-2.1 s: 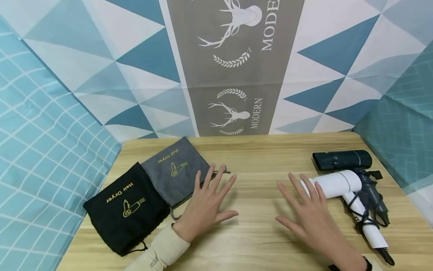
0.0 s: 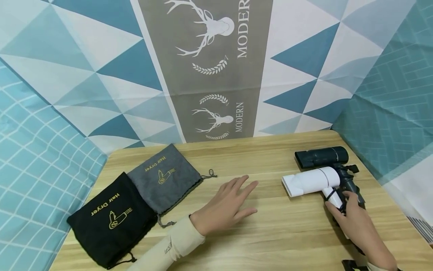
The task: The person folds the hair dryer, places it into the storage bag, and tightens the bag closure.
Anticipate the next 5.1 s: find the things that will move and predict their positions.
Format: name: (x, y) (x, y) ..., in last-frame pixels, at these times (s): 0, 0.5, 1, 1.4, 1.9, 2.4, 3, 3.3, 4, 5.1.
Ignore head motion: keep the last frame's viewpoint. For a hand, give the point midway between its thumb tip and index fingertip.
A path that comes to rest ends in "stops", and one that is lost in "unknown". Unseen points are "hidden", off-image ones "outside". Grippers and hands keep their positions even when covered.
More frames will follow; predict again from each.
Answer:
white folding hair dryer: (326, 188) (323, 188) (322, 188) (322, 188) (322, 188) (321, 187) (321, 188) (321, 187) (316, 186) (284, 192)
left hand: (253, 197) (267, 191) (277, 187) (284, 185) (295, 188) (294, 189) (293, 191) (293, 192) (287, 189) (268, 193)
right hand: (337, 197) (335, 197) (333, 197) (333, 198) (332, 198) (331, 196) (327, 215) (329, 214) (325, 207) (301, 209)

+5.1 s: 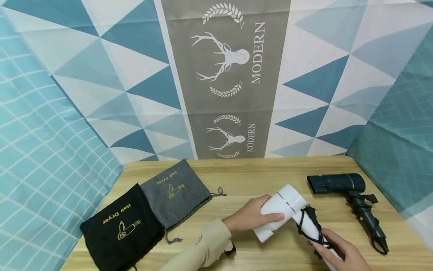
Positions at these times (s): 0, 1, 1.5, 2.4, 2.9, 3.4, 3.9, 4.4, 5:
white folding hair dryer: (295, 213) (247, 214) (227, 220) (228, 222) (228, 223) (229, 223) (231, 226) (232, 229) (237, 229)
left hand: (278, 214) (229, 214) (209, 220) (210, 222) (211, 224) (211, 224) (214, 227) (215, 223) (223, 222)
right hand: (314, 235) (271, 236) (249, 235) (252, 237) (253, 238) (255, 239) (255, 239) (254, 241) (255, 244)

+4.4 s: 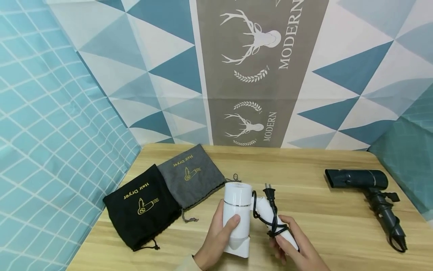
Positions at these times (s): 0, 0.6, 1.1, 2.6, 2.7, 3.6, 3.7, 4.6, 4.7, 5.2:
white folding hair dryer: (252, 215) (256, 215) (262, 215) (262, 220) (262, 221) (264, 220) (263, 220) (264, 218) (264, 219) (262, 221)
left hand: (235, 208) (242, 208) (248, 206) (251, 209) (251, 210) (243, 205) (240, 205) (243, 213) (239, 213) (201, 200)

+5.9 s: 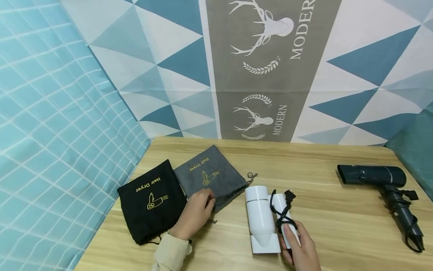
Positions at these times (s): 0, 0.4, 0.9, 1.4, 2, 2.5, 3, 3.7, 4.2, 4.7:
white folding hair dryer: (268, 218) (269, 218) (268, 214) (265, 214) (265, 210) (261, 211) (259, 215) (264, 215) (266, 212) (262, 207)
gray drawstring storage bag: (210, 178) (218, 179) (223, 176) (226, 180) (213, 182) (208, 183) (217, 178) (247, 185) (253, 185) (249, 183)
left hand: (212, 201) (215, 190) (232, 185) (240, 186) (243, 193) (243, 193) (246, 194) (249, 202) (253, 204) (255, 208)
right hand: (282, 226) (282, 225) (279, 224) (272, 228) (276, 217) (280, 219) (278, 234) (285, 223) (280, 224) (277, 214)

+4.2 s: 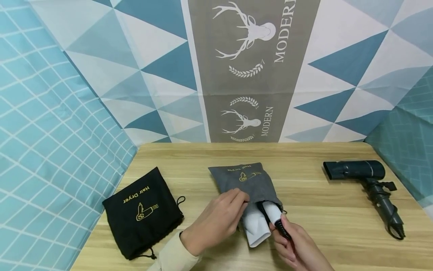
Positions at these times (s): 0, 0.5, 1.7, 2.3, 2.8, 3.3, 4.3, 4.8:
white folding hair dryer: (259, 213) (255, 209) (246, 202) (243, 204) (247, 207) (247, 208) (235, 204) (238, 206)
gray drawstring storage bag: (245, 187) (242, 185) (242, 182) (239, 187) (241, 191) (236, 192) (227, 195) (230, 198)
left hand: (245, 206) (248, 210) (243, 202) (236, 200) (238, 200) (246, 206) (225, 187) (227, 190)
right hand: (273, 224) (270, 214) (260, 205) (256, 206) (273, 220) (259, 216) (254, 209) (265, 226)

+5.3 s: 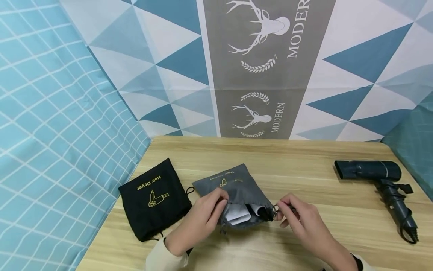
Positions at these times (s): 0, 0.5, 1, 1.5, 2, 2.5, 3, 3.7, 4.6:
gray drawstring storage bag: (232, 195) (236, 202) (243, 194) (246, 193) (247, 194) (247, 192) stops
left hand: (226, 203) (239, 237) (220, 221) (217, 225) (213, 216) (192, 215) (179, 210) (176, 203) (191, 198)
right hand: (276, 210) (292, 215) (291, 221) (294, 214) (291, 236) (309, 230) (326, 227) (325, 236) (339, 205)

